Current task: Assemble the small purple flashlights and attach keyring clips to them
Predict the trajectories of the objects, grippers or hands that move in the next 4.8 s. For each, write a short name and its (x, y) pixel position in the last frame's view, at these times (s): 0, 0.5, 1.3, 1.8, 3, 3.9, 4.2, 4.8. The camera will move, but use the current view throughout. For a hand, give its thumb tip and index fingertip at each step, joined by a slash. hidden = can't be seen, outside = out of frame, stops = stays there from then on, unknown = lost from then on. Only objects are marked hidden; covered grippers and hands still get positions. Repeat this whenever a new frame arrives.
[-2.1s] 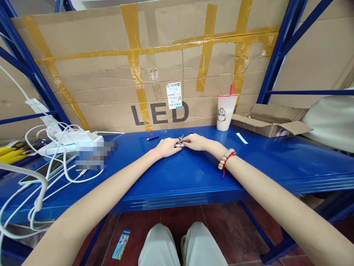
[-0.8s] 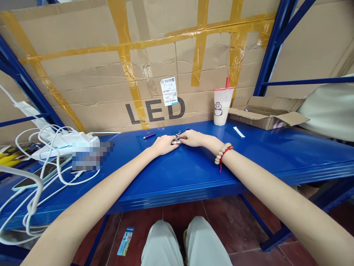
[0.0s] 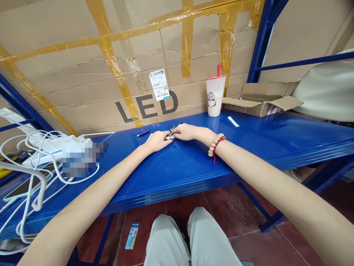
small purple flashlight: (169, 137) (169, 135) (164, 131) (162, 130) stops
metal keyring with clip: (173, 132) (173, 132) (167, 129) (168, 131) (167, 126) stops
left hand: (171, 138)/(169, 141) (171, 136)/(169, 140) (168, 129)/(167, 136) (166, 127)/(163, 138) (166, 123)/(166, 130) (169, 125)/(168, 130) (169, 125)/(167, 131) (168, 125)/(170, 127)
right hand: (173, 136)/(174, 139) (173, 134)/(170, 136) (169, 131)/(163, 133) (167, 133)/(172, 137) (168, 123)/(168, 127) stops

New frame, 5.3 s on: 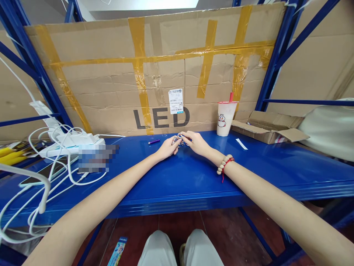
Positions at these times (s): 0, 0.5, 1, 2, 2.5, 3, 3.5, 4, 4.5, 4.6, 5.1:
left hand: (184, 138)/(181, 143) (183, 138)/(182, 142) (182, 138)/(180, 145) (181, 139)/(182, 139) (185, 139)/(180, 145) (182, 135)/(180, 140) (178, 133)/(177, 143) (181, 136)/(180, 140) stops

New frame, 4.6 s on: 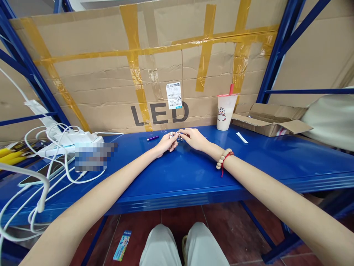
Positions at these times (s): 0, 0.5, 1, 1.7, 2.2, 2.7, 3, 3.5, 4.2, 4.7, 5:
right hand: (180, 134)/(177, 137) (181, 134)/(178, 137) (181, 135)/(178, 137) (181, 135)/(177, 137) (181, 136)/(178, 138) (182, 137)/(180, 140) (182, 136)/(180, 140) (181, 137)/(178, 139) (182, 139)/(181, 144) stops

